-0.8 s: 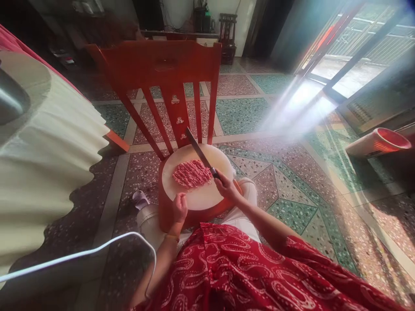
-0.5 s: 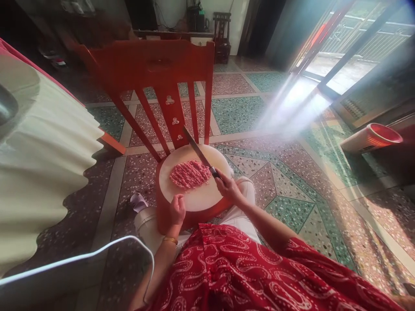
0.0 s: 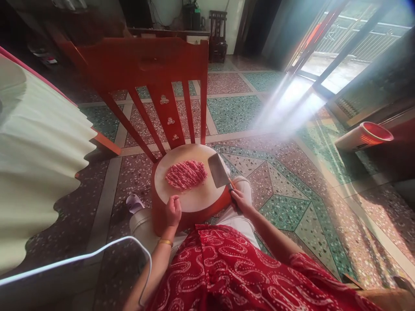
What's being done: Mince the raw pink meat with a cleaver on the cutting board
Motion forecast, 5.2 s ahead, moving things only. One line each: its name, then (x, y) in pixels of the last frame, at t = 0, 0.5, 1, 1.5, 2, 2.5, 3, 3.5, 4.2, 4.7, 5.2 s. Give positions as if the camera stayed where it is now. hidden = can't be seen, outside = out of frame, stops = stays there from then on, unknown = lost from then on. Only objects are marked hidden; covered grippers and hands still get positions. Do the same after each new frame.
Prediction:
steel cleaver with dark handle: (220, 174) (204, 182) (188, 191) (186, 176) (183, 178) (177, 166) (183, 146) (192, 170) (204, 157) (184, 169) (192, 177)

